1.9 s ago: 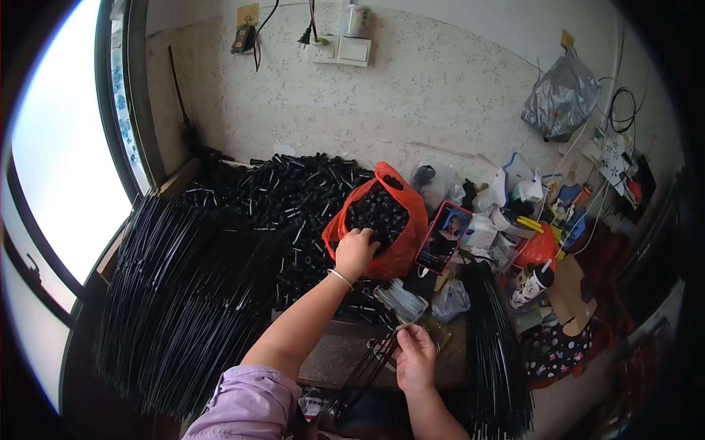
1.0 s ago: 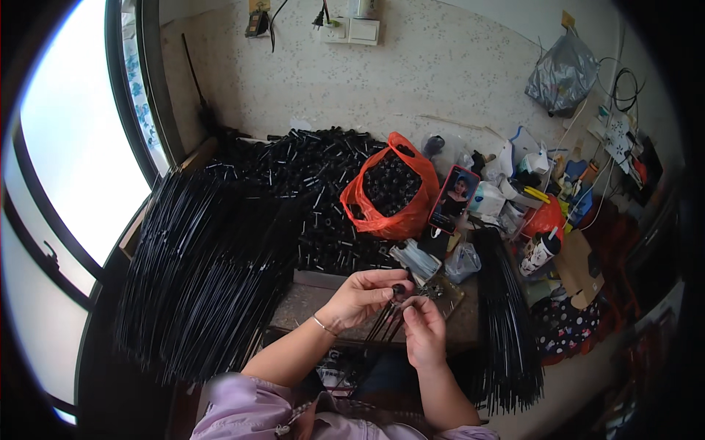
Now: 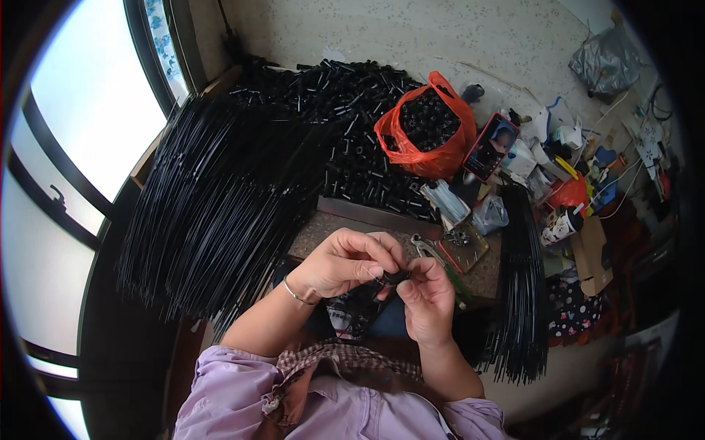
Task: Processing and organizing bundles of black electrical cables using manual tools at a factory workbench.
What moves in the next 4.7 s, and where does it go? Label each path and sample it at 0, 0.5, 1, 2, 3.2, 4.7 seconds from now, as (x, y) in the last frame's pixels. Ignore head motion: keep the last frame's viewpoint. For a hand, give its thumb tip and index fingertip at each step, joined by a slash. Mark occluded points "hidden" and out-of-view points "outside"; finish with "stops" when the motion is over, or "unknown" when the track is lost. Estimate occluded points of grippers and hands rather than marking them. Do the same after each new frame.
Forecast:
green-handled pincers: (433, 258) (433, 258) (433, 258) (433, 258) (390, 299) (403, 280)
black plastic umbrella runner: (394, 277) (418, 259) (398, 277) (391, 281) (334, 260) (343, 248)
wired set of black umbrella ribs: (374, 297) (405, 277) (382, 306) (388, 303) (334, 286) (342, 271)
left hand: (380, 269)/(387, 269) (407, 274)/(404, 266) (408, 295)/(394, 269) (401, 291)/(397, 281) (320, 238)/(358, 237) (392, 286)/(374, 229)
right hand: (402, 286)/(406, 269) (424, 268)/(424, 248) (409, 283)/(410, 271) (403, 292)/(413, 293) (421, 337)/(422, 325) (405, 313)/(417, 284)

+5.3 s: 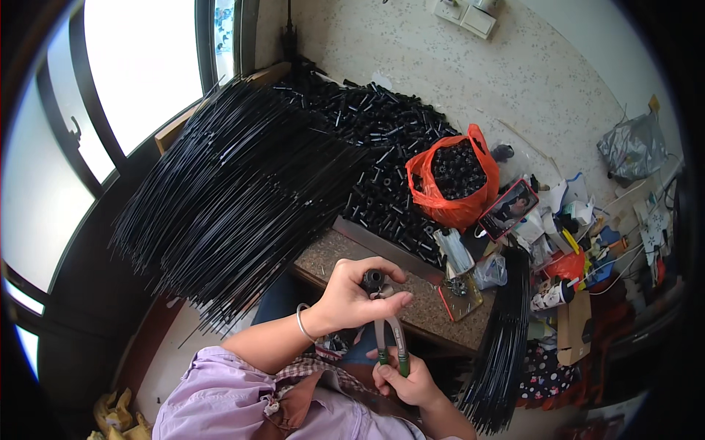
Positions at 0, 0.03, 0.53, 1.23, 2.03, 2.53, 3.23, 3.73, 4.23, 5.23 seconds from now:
green-handled pincers: (390, 332) (388, 332) (462, 273) (482, 266) (480, 344) (413, 355) (484, 310) (460, 276) (394, 340) (388, 333)
black plastic umbrella runner: (372, 280) (374, 281) (371, 286) (390, 296) (406, 312) (398, 307) (397, 310) (393, 314) (368, 285) (351, 287)
wired set of black umbrella ribs: (367, 299) (368, 300) (368, 298) (387, 307) (398, 325) (393, 319) (392, 321) (388, 326) (362, 301) (348, 303)
left hand: (408, 304)/(402, 284) (410, 305)/(404, 285) (404, 310)/(400, 272) (418, 318)/(421, 294) (433, 337)/(429, 281) (421, 326)/(422, 281) (426, 336)/(425, 284) (417, 336)/(426, 285) (404, 317)/(403, 280) (394, 303)/(385, 277)
right hand: (378, 369)/(370, 351) (374, 368)/(367, 355) (451, 296)/(461, 290) (456, 287)/(466, 284) (412, 324)/(433, 322) (408, 324)/(424, 319) (413, 321)/(428, 312) (409, 317)/(425, 302) (398, 374)/(385, 343) (385, 359)/(387, 331)

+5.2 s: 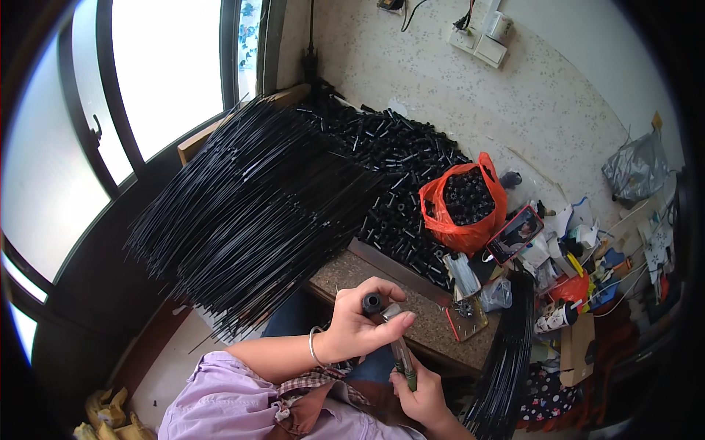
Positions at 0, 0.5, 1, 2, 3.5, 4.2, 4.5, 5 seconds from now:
green-handled pincers: (400, 350) (408, 310) (411, 322) stops
black plastic umbrella runner: (372, 302) (359, 308) (372, 121) hidden hidden hidden hidden hidden
wired set of black umbrella ribs: (369, 317) (356, 320) (428, 298) hidden hidden hidden hidden hidden
large bundle of assembled black umbrella ribs: (507, 357) (507, 357) (507, 357) (494, 370) (598, 389) (544, 435) (480, 428) (469, 395)
left hand: (412, 318)/(404, 294) (377, 323)/(384, 304) (414, 238)/(429, 161) (502, 378)/(482, 354) (620, 380)/(631, 363) outside/(546, 426) (467, 429)/(483, 420) (459, 410)/(469, 404)
right hand: (396, 373)/(400, 347) (404, 330)/(420, 326) (435, 380)/(454, 340) (501, 376)/(485, 378) unknown

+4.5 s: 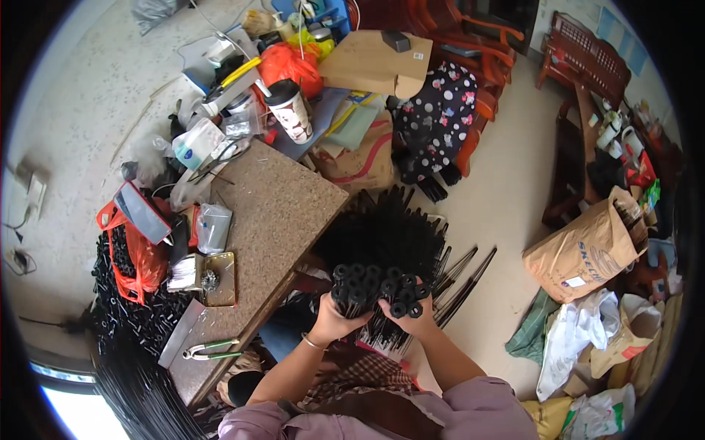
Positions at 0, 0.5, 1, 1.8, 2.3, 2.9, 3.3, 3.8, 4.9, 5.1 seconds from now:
large bundle of assembled black umbrella ribs: (374, 297) (317, 300) (307, 309) (301, 273) (321, 260) (299, 304) (369, 303) (363, 305) (383, 267) (388, 274)
left hand: (371, 310)/(367, 284) (340, 310)/(339, 293) (310, 308)/(307, 306) (219, 304)/(230, 303) (197, 320)/(194, 316) (313, 294)/(314, 298) (375, 326)/(373, 299) (361, 321)/(367, 293) (228, 382)/(239, 383) (223, 375)/(235, 379)
right hand: (380, 302)/(394, 282) (356, 307)/(362, 293) (359, 313)/(364, 296) (419, 230)/(434, 230) (360, 307)/(361, 305) (424, 238)/(425, 229) (357, 323)/(361, 279) (347, 314)/(352, 281) (384, 287)/(402, 272) (372, 308)/(388, 295)

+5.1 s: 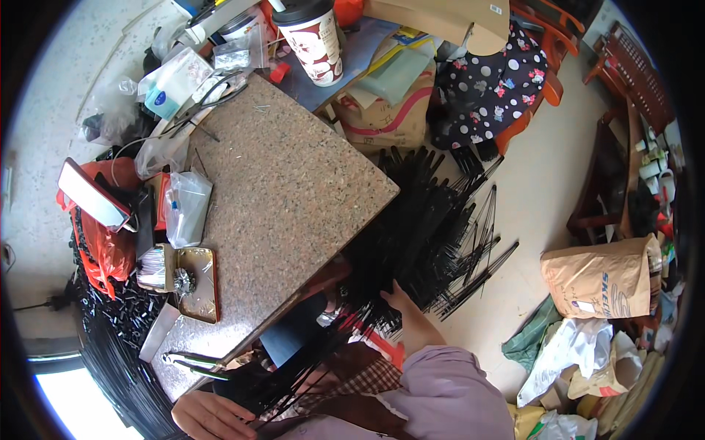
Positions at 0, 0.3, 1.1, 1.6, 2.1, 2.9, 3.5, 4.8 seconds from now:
large bundle of assembled black umbrella ribs: (402, 253) (416, 243) (416, 243) hidden hidden hidden hidden hidden
patterned cup with black lid and straw: (312, 41) (312, 41) (312, 41) (330, 33) (341, 11) outside outside outside
left hand: outside (212, 430)/(205, 415) (193, 372)/(172, 361) (179, 358)/(165, 359) (180, 361)/(168, 362) (170, 360)/(165, 361) stops
right hand: (380, 291)/(398, 276) (379, 300)/(384, 266) (349, 222)/(364, 168) (324, 50)/(361, 19) (340, 11)/outside outside/(126, 439) outside/(125, 435) outside/(123, 418)

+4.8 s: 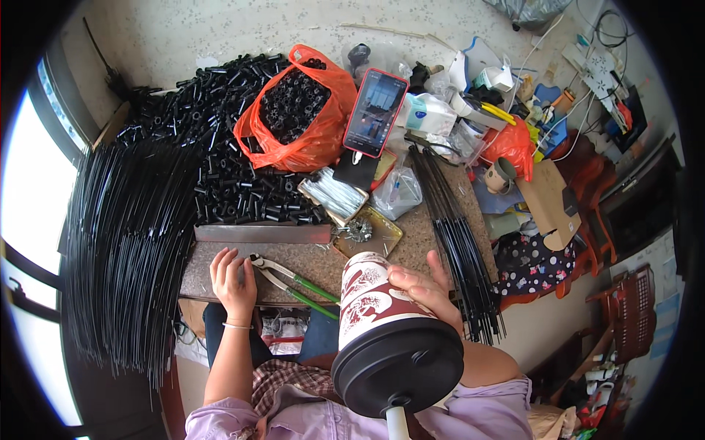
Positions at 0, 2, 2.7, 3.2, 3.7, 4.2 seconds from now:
patterned cup with black lid and straw: (386, 328) (497, 175) stops
loose handful of black umbrella ribs: hidden hidden (86, 227) (70, 190) (142, 137) (194, 194)
left hand: (244, 261)/(240, 259) (105, 256)/(102, 253) (92, 242)/(87, 244) (73, 196)/(72, 209) (154, 135)/(155, 148) (195, 196)/(214, 185)
right hand: (384, 338)/(411, 296) (306, 290)/(298, 276) (326, 285)/(317, 271) (322, 290)/(313, 276) (337, 286)/(329, 274) (224, 298)/(225, 272)

